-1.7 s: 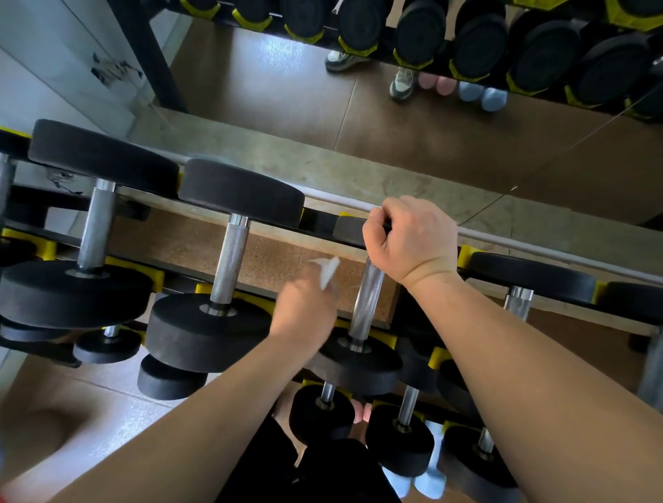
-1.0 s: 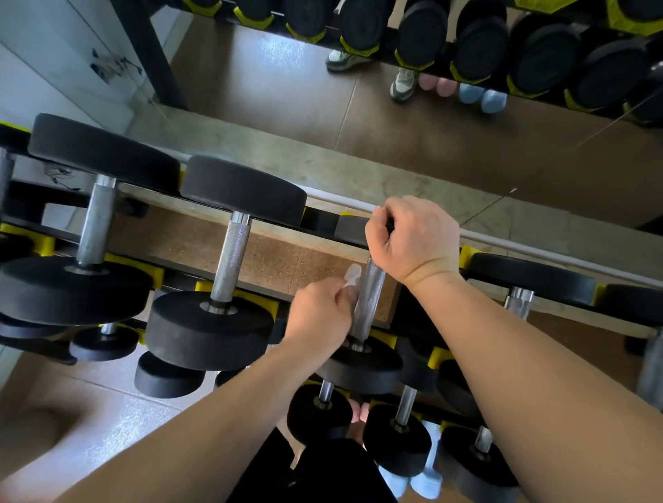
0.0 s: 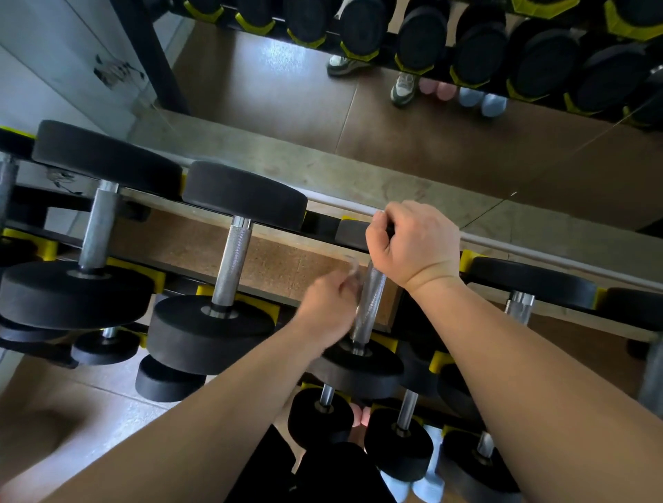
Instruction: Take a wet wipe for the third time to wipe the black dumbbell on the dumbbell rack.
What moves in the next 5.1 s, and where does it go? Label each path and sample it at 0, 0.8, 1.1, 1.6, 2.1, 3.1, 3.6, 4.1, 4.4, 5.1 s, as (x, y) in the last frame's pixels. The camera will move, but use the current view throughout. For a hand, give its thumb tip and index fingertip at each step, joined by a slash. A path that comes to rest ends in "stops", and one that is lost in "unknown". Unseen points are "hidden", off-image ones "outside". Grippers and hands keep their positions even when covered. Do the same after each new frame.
white wet wipe: (353, 270) (361, 283) (354, 276) (360, 278) (349, 259) (356, 281) (345, 277) (356, 279) (333, 292) (353, 281)
left hand: (351, 277)/(359, 288) (357, 285)/(367, 305) (347, 281)/(344, 305) (360, 288)/(363, 310) (339, 268)/(343, 279) (357, 281)/(369, 291) (339, 272)/(349, 283) (350, 284)/(355, 297) (326, 279)/(328, 288) (344, 283)/(347, 299)

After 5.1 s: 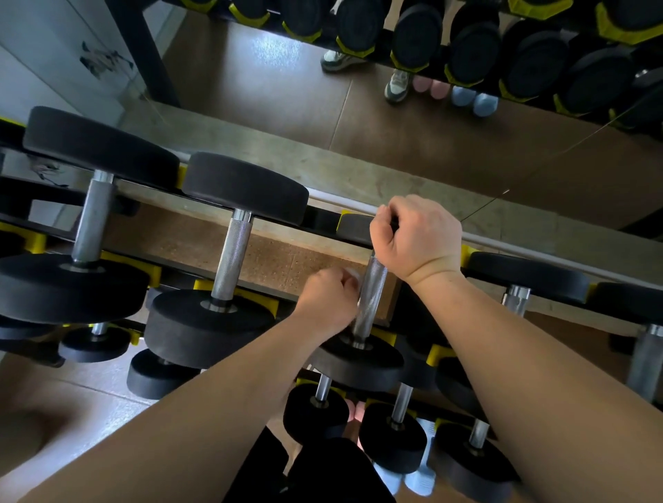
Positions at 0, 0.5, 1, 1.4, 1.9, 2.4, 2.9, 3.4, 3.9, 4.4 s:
white wet wipe: (353, 276) (358, 268) (326, 300) (353, 308) (413, 303) (375, 275) (380, 261) (407, 278) (381, 280) (379, 284)
left hand: (344, 278)/(347, 293) (360, 272)/(369, 283) (315, 285)/(317, 304) (340, 302)/(340, 288) (345, 304)/(343, 292) (305, 321)/(310, 310) (315, 334)/(320, 324) (332, 296)/(339, 295) (358, 275)/(364, 279) (327, 276)/(327, 279)
right hand: (387, 206)/(398, 231) (389, 206)/(398, 230) (387, 207)/(394, 229) (393, 249)/(398, 223) (432, 287)/(436, 288) (365, 307)/(355, 295) (371, 280)/(362, 270) (393, 304)/(386, 291) (375, 306)/(369, 299) (374, 308)/(369, 297)

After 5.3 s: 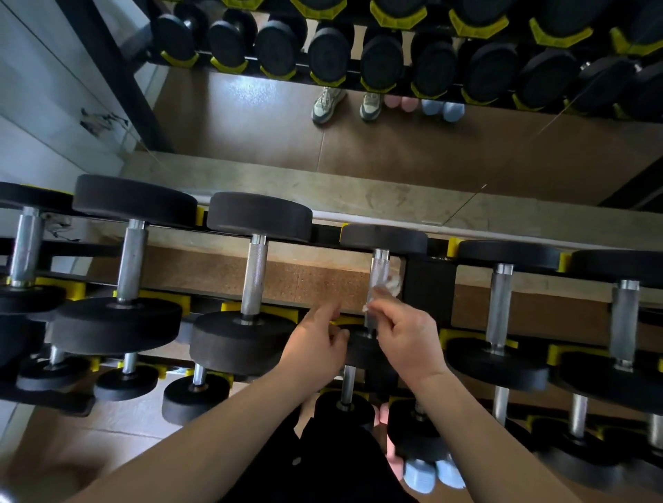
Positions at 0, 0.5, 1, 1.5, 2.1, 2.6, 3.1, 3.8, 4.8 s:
white wet wipe: (390, 286) (388, 281) (386, 277) (402, 306) (402, 312) (386, 320) (400, 286) (375, 303) (379, 327)
left hand: (343, 326)/(342, 300) (342, 329)/(344, 313) (347, 333)/(348, 318) (365, 354)/(354, 321) (360, 355)/(355, 320) stops
right hand: (376, 313)/(368, 303) (390, 277)/(384, 281) (376, 293)/(388, 265) (417, 305)/(410, 286) (418, 309)/(409, 293) (394, 336)/(378, 320) (383, 311)/(374, 287) (372, 308)/(383, 281) (392, 327)/(381, 322)

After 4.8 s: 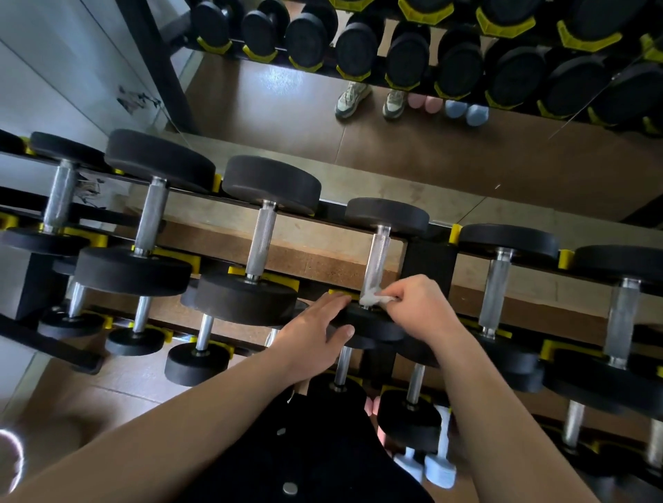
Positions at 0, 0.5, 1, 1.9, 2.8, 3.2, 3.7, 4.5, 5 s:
white wet wipe: (375, 300) (382, 270) (376, 257) (381, 300) (392, 279) (382, 276) (371, 243) (412, 244) (342, 286)
left hand: (351, 325)/(350, 292) (352, 327)/(350, 293) (348, 315)/(350, 292) (344, 322)/(347, 292) (344, 323)/(345, 292) (343, 323)/(345, 292) (337, 322)/(345, 294) (335, 328)/(343, 293) (345, 305)/(352, 287)
right hand: (388, 301)/(377, 296) (389, 282)/(380, 269) (383, 277)/(377, 261) (394, 305)/(382, 298) (411, 272)/(402, 272) (381, 286)/(374, 283) (381, 263)/(373, 254) (420, 253)/(407, 254) (352, 279)/(340, 276)

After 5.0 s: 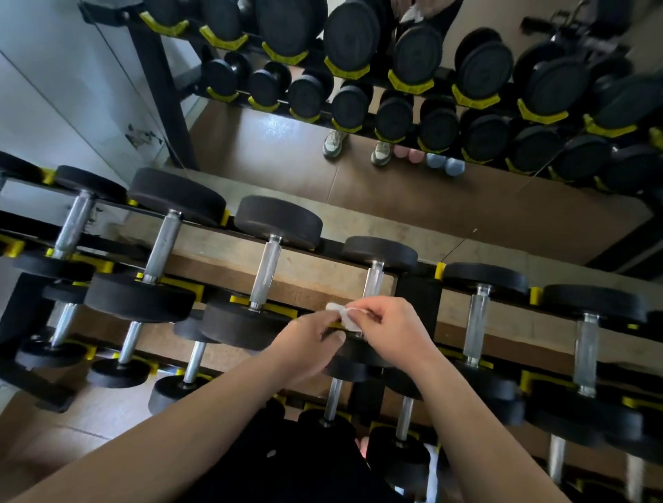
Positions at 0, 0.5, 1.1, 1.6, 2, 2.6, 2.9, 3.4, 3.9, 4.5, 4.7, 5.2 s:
white wet wipe: (344, 315) (290, 285) (223, 275) (231, 268) (245, 260) (218, 245) (270, 252) (246, 266) (245, 274) (227, 278) (227, 246) (228, 269)
left hand: (346, 332)/(351, 316) (281, 288)/(275, 288) (205, 280)/(194, 271) (213, 254)/(214, 258) (221, 247)/(232, 236) (226, 246)/(231, 240) (270, 253)/(264, 245) (233, 267)/(239, 269) (237, 265)/(246, 279) (220, 258)/(229, 272) (243, 247)/(252, 253) (214, 263)/(221, 270)
right hand: (352, 309)/(342, 306) (301, 266)/(299, 273) (255, 258)/(251, 251) (268, 264)/(263, 250) (285, 260)/(283, 256) (259, 189)/(270, 207) stops

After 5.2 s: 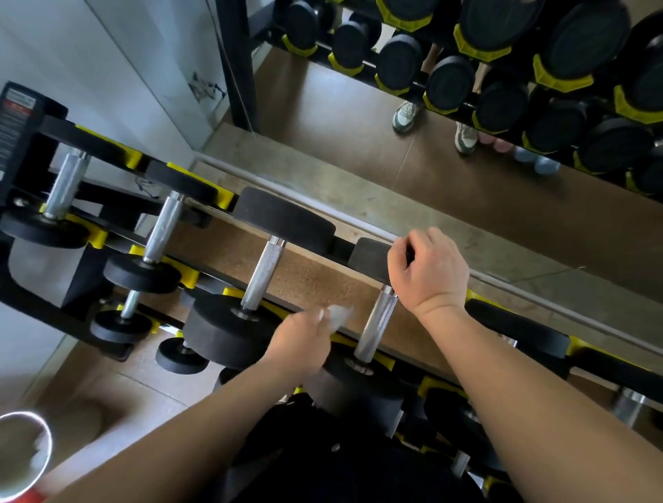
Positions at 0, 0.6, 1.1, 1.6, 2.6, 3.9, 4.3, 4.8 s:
white wet wipe: (338, 316) (341, 320) (360, 329) (349, 319) (335, 317) (355, 305) (359, 310) (357, 330)
left hand: (326, 312)/(326, 311) (331, 306)/(332, 316) (371, 343)/(370, 339) (377, 310)/(374, 310) (367, 322)/(350, 308) (386, 312)/(375, 289) (350, 281)/(340, 286) (390, 352)/(382, 337)

